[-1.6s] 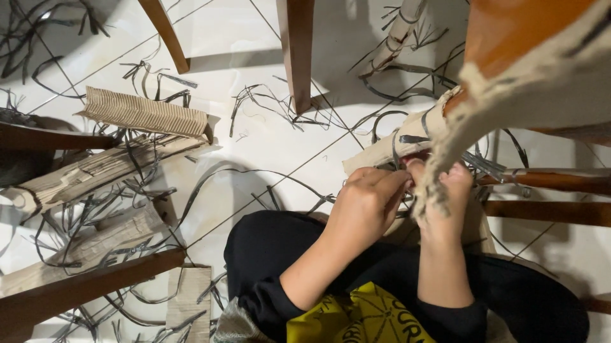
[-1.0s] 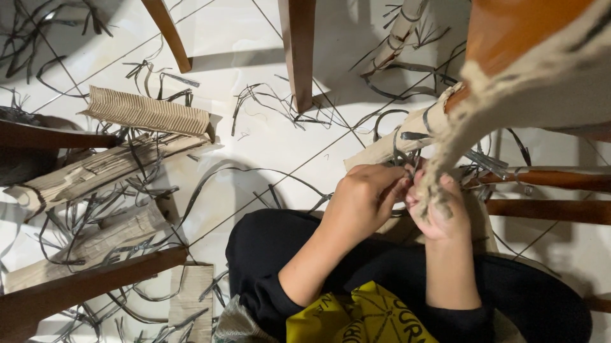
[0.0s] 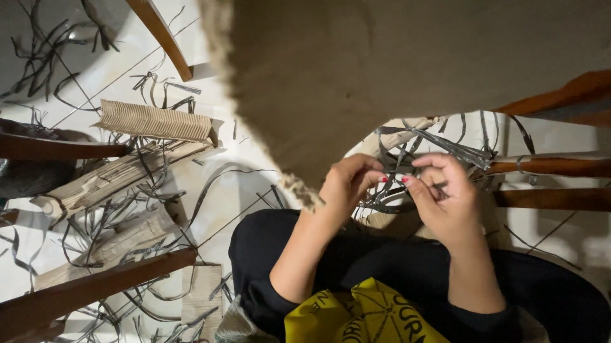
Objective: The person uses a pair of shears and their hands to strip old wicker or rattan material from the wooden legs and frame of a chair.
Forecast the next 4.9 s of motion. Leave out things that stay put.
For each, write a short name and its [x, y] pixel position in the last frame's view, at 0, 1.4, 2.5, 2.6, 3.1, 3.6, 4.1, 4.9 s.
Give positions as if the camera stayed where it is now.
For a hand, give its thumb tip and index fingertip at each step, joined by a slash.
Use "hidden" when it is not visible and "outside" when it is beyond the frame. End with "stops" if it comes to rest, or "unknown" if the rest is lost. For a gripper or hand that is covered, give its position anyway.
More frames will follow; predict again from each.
dark gray raffia tie: [399, 170] [409, 156] [390, 163] [390, 165] [389, 152] [400, 151] [402, 160] [397, 158]
left hand: [387, 175]/[383, 169] [387, 161]/[388, 157] [399, 164]/[395, 161] [398, 171]/[397, 169] [359, 153]/[356, 136] [381, 160]/[384, 156] [395, 157]/[393, 154] [399, 152]/[398, 152]
right hand: [403, 180]/[411, 167] [435, 155]/[455, 151] [393, 150]/[391, 161] [395, 152]/[392, 155] [403, 156]/[405, 150] [417, 143]/[418, 141] [420, 165]/[412, 166] [397, 164]/[407, 161]

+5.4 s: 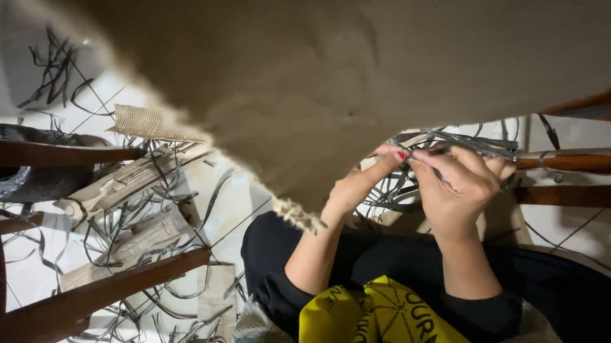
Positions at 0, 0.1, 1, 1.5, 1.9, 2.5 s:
left hand: [402, 154]/[404, 159] [401, 154]/[405, 157] [406, 164]/[378, 172] [410, 164]/[411, 155] [408, 168]/[411, 155] [390, 157]/[339, 164]
right hand: [411, 151]/[419, 154] [408, 153]/[414, 156] [418, 155]/[424, 148] [423, 153]/[430, 149] [420, 155]/[428, 150] [436, 142]/[461, 148]

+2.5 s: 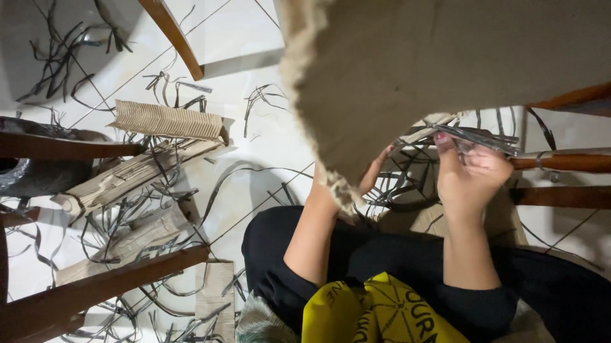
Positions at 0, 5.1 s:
right hand: [441, 141]/[465, 146] [440, 238]/[447, 235]

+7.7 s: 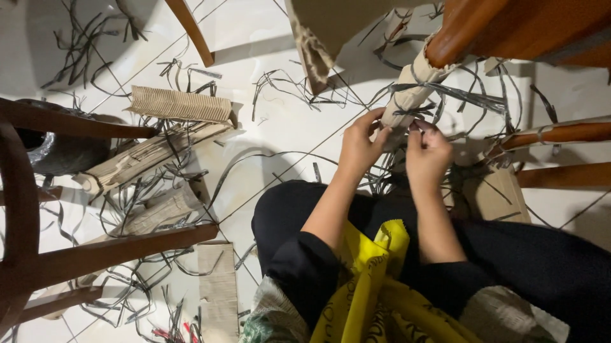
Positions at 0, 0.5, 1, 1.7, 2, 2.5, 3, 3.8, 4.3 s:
gray raffia strip: [409, 131] [390, 130] [370, 116] [389, 138] [408, 144] [414, 149] [406, 146] [405, 148] [400, 145]
left hand: [388, 128]/[384, 108] [392, 128]/[388, 114] [381, 125]/[368, 106] [390, 140]/[389, 139] [405, 145]/[410, 146] [408, 151]/[414, 145] [404, 155]/[407, 150] [401, 158]/[404, 157] [403, 162]/[406, 158]
right hand: [416, 135]/[415, 129] [391, 132]/[401, 115] [379, 123]/[399, 120] [401, 133]/[402, 124] [415, 150]/[411, 149] [421, 157]/[418, 159] [410, 151]/[407, 141] [414, 138]/[416, 136] [400, 137]/[405, 134]

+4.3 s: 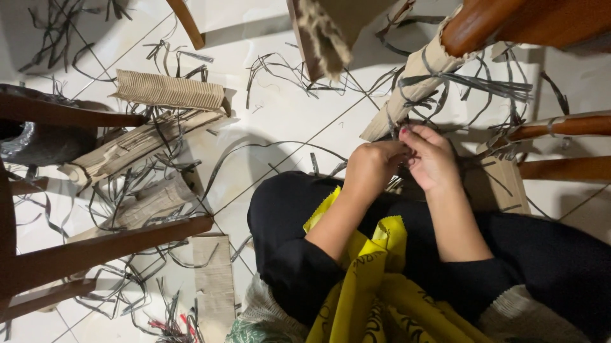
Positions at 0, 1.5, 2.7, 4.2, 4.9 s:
gray raffia strip: [401, 139] [392, 120] [403, 120] [389, 127] [392, 125]
left hand: [404, 157]/[407, 154] [356, 106]/[361, 103] [394, 123]/[392, 127] [391, 133]/[390, 123] [390, 127]/[392, 124]
right hand: [401, 131]/[406, 127] [428, 117]/[427, 126] [432, 136]/[433, 139] [392, 130]/[396, 129] [390, 129]/[393, 130]

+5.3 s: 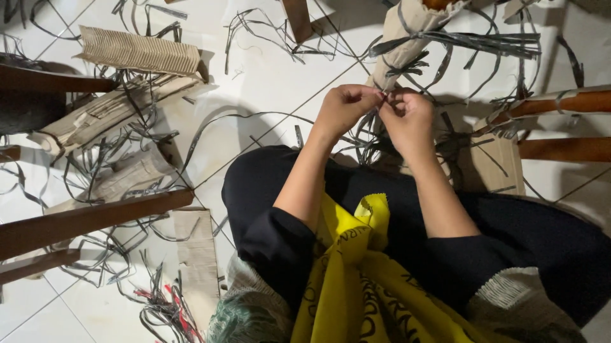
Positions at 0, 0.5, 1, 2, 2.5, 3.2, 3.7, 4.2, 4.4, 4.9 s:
tangled bunch of gray raffia strips: [370, 143] [370, 143] [370, 143] [370, 143] [370, 143] [370, 143] [389, 150] [421, 150] [410, 142] [403, 130]
left hand: [382, 97]/[382, 93] [378, 98]/[377, 97] [374, 97]/[373, 96] [374, 92]/[374, 92] [361, 82]/[367, 89] [361, 137]/[357, 125] [368, 166]/[375, 163] [384, 185]/[391, 175] [368, 149]/[358, 141] [379, 99]/[368, 80]
right hand: [379, 100]/[384, 103] [386, 102]/[386, 96] [384, 95]/[394, 91] [380, 105]/[396, 94] [397, 105]/[402, 103] [395, 133]/[402, 133] [393, 149]/[393, 143] [461, 145]/[459, 137] [457, 128]/[447, 128] [380, 110]/[383, 103]

